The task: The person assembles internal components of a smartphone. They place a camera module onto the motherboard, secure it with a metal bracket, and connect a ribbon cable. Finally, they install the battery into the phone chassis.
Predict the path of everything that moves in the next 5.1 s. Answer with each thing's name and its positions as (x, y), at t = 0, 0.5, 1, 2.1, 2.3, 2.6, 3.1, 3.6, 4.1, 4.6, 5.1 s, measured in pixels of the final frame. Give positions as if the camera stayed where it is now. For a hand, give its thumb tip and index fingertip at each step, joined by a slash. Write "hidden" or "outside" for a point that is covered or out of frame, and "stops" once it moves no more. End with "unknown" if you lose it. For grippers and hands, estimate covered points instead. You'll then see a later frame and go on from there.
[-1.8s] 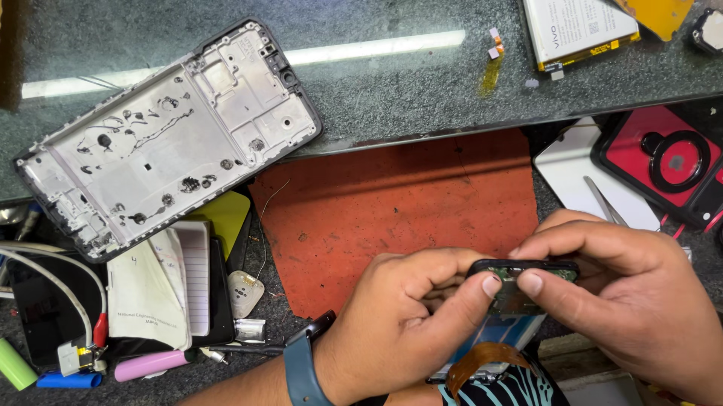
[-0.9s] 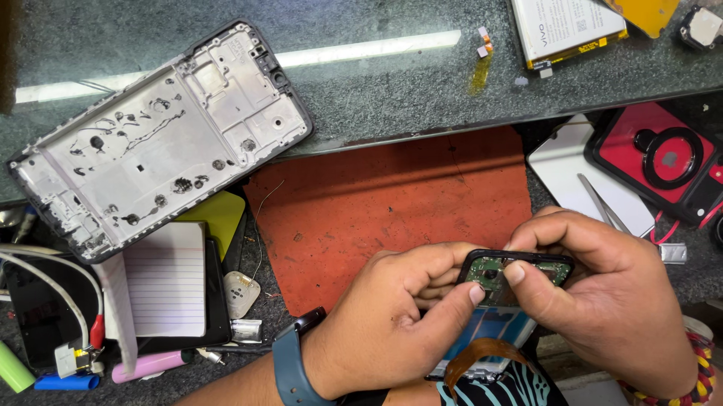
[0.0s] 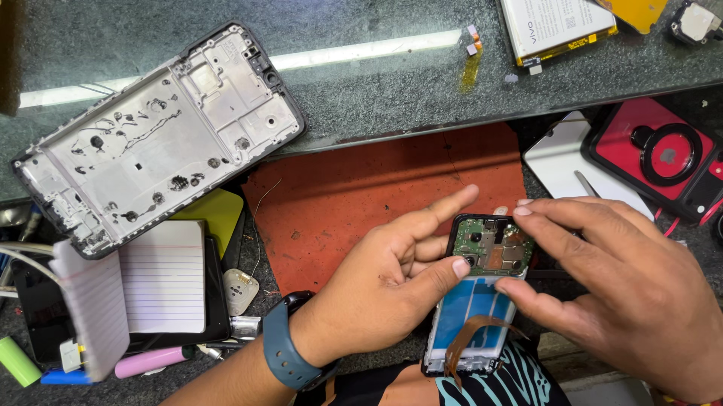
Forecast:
phone chassis with blue adhesive and ribbon cable: (476, 300) (468, 303) (453, 309) (459, 301) (459, 302) (454, 304) (458, 303) (461, 304) (454, 295) stops
green motherboard: (491, 248) (480, 250) (463, 253) (468, 236) (465, 238) (449, 245) (462, 241) (467, 242) (458, 233) stops
metal tweezers with perforated grip: hidden hidden hidden hidden hidden hidden hidden hidden hidden (587, 272) (606, 268)
left hand: (458, 268)/(471, 192) (443, 280)/(474, 197) (436, 285)/(461, 201) (438, 291)/(447, 184) (440, 295)/(448, 184) (437, 292)/(443, 181) (438, 290)/(442, 188) (441, 283)/(451, 192) (431, 269)/(435, 186) (418, 268)/(430, 191) (419, 268)/(437, 195)
right hand: (506, 290)/(523, 210) (471, 280)/(495, 215) (454, 285)/(477, 220) (468, 291)/(459, 241) (458, 285)/(452, 227) (447, 279)/(437, 218) (475, 272)/(476, 211) (492, 258)/(491, 207) (522, 248)/(524, 208) (562, 288)/(550, 246) (583, 275)/(571, 245)

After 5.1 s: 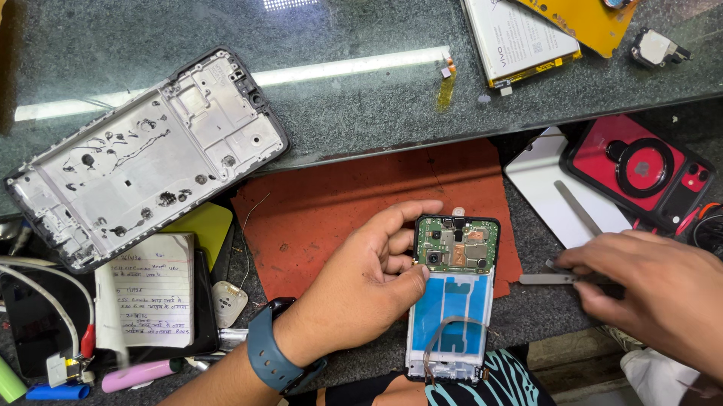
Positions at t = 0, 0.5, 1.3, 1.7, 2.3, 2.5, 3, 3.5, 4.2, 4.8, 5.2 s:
green motherboard: (456, 245) (456, 245) (456, 251) (460, 257) (465, 260) (465, 259) (476, 257) (462, 255) (566, 229) (505, 248) (571, 207)
metal tweezers with perforated grip: (599, 280) (623, 306) (606, 313) (609, 296) (586, 302) (582, 304) (599, 307) (579, 302) (586, 271) (600, 273) (633, 259)
left hand: (424, 276)/(440, 207) (423, 276)/(440, 201) (421, 286)/(439, 204) (430, 290)/(453, 217) (435, 291)/(460, 223) (436, 294)/(461, 221) (432, 297)/(437, 194) (429, 294)/(435, 197) (427, 289)/(430, 197) (425, 291)/(431, 197) (421, 285)/(431, 199)
right hand: (577, 287)/(565, 257) (602, 310)/(661, 298) (551, 297)/(623, 294) (568, 294)/(628, 285) (489, 310)/(557, 289) (486, 296)/(559, 286) (491, 290)/(568, 279) (475, 291)/(550, 279) (621, 235)/(523, 248) (534, 277)/(600, 270) (575, 247)/(620, 239)

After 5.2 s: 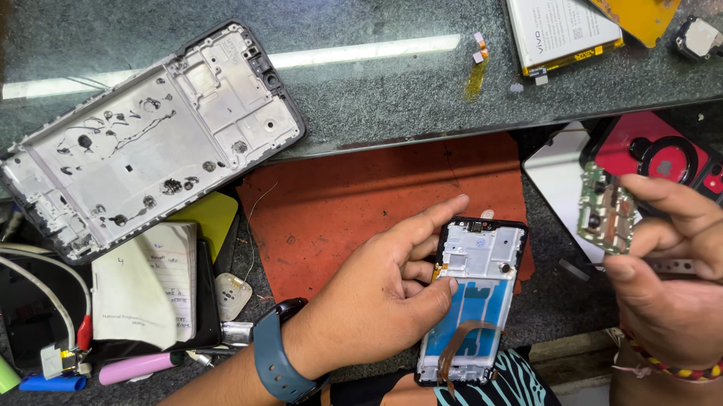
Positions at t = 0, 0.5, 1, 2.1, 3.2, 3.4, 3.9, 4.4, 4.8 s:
phone chassis with blue adhesive and ribbon cable: (471, 303) (466, 307) (453, 312) (462, 309) stops
green motherboard: (607, 210) (566, 243) (561, 251) (476, 260) (485, 264) (488, 265) (493, 265) (486, 262) (485, 264)
metal tweezers with perforated grip: (676, 267) (652, 286) (646, 288) (599, 327) (594, 353) (600, 356) (615, 355) (603, 344) (598, 350)
left hand: (451, 287)/(460, 197) (454, 262)/(462, 226) (442, 245)/(440, 239) (436, 266)/(461, 222) (445, 289)/(472, 218) (451, 290)/(473, 213) stops
right hand: (611, 252)/(659, 245) (582, 277)/(663, 274) (584, 285)/(661, 279) (498, 293)/(569, 289) (505, 306)/(565, 299) (512, 313)/(581, 311) (516, 309)/(579, 299) (505, 302)/(575, 295) (507, 307)/(578, 308)

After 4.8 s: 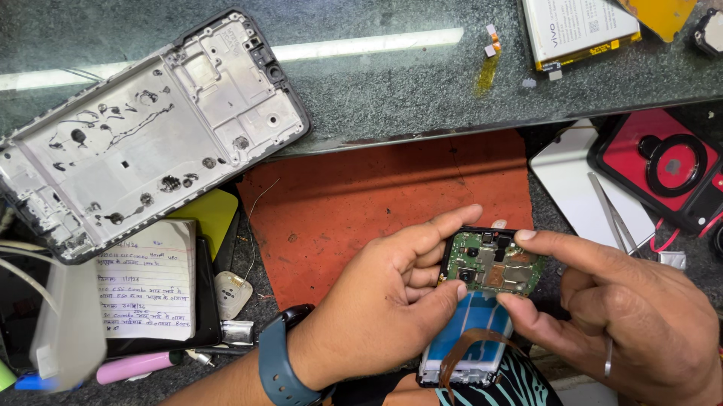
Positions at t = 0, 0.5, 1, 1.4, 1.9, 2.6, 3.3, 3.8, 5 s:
phone chassis with blue adhesive and ribbon cable: (470, 312) (468, 318) (469, 321) (470, 320) (471, 322) (468, 322) (469, 328) (466, 326) (463, 332)
green motherboard: (493, 264) (491, 269) (484, 276) (484, 275) (486, 278) (477, 276) (475, 282) (468, 278) (460, 287)
metal tweezers with perforated grip: (609, 354) (606, 364) (577, 363) (658, 259) (591, 231) (615, 253) (622, 256) (625, 253) (603, 265)
left hand: (457, 291)/(478, 208) (475, 283)/(491, 229) (462, 266)/(483, 240) (459, 267)/(481, 241) (466, 280)/(484, 243) (476, 293)/(474, 246) (487, 303)/(486, 256) (483, 292)/(481, 253) (489, 308)/(493, 263)
right hand: (514, 308)/(588, 310) (511, 312)/(584, 319) (514, 327)/(585, 329) (535, 266)/(607, 275) (505, 257)/(575, 254) (530, 277)/(591, 270) (527, 282)/(595, 278) (546, 272)/(597, 282) (521, 300)/(580, 289)

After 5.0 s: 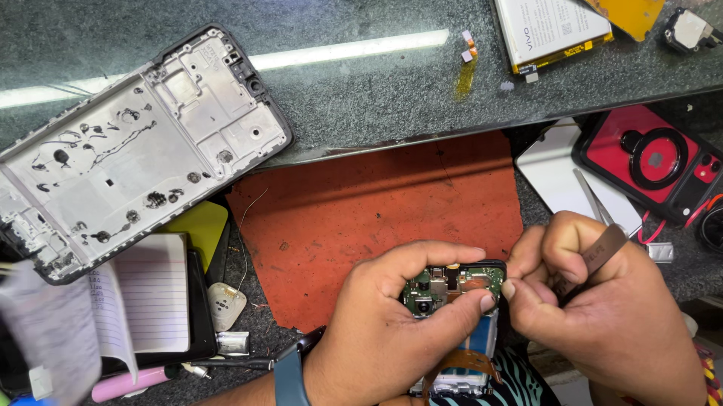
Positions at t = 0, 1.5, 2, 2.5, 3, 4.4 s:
green motherboard: (453, 289) (439, 276) (438, 273) (437, 275) (435, 279) (448, 274)
metal tweezers with perforated grip: (592, 261) (624, 329) (577, 336) (582, 334) (525, 336) (614, 309)
left hand: (482, 309)/(484, 264) (468, 285)/(465, 250) (469, 284)/(464, 249) (468, 289)/(462, 250) (465, 293)/(461, 255) (458, 285)/(444, 207)
right hand: (514, 299)/(570, 286) (614, 314)/(625, 292) (531, 306)/(577, 295) (527, 304)/(567, 293) (505, 337)/(480, 313) (575, 268)/(560, 255)

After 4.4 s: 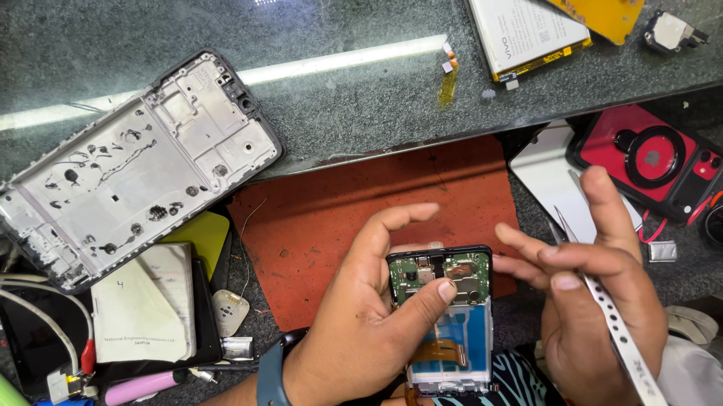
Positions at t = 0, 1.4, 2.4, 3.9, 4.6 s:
phone chassis with blue adhesive and ribbon cable: (446, 325) (461, 332) (444, 341) (433, 351) (447, 338)
green motherboard: (441, 279) (465, 284) (433, 287) (427, 295) (442, 288)
metal tweezers with perforated grip: (608, 310) (596, 330) (558, 360) (493, 344) (591, 337)
left hand: (450, 289)/(436, 212) (459, 295)/(462, 278) (458, 294)/(453, 265) (458, 300)/(458, 284) (463, 296)/(452, 279)
right hand: (568, 270)/(553, 257) (509, 300)/(491, 285) (515, 336)/(553, 345) (469, 356)/(475, 359) (485, 297)/(484, 277)

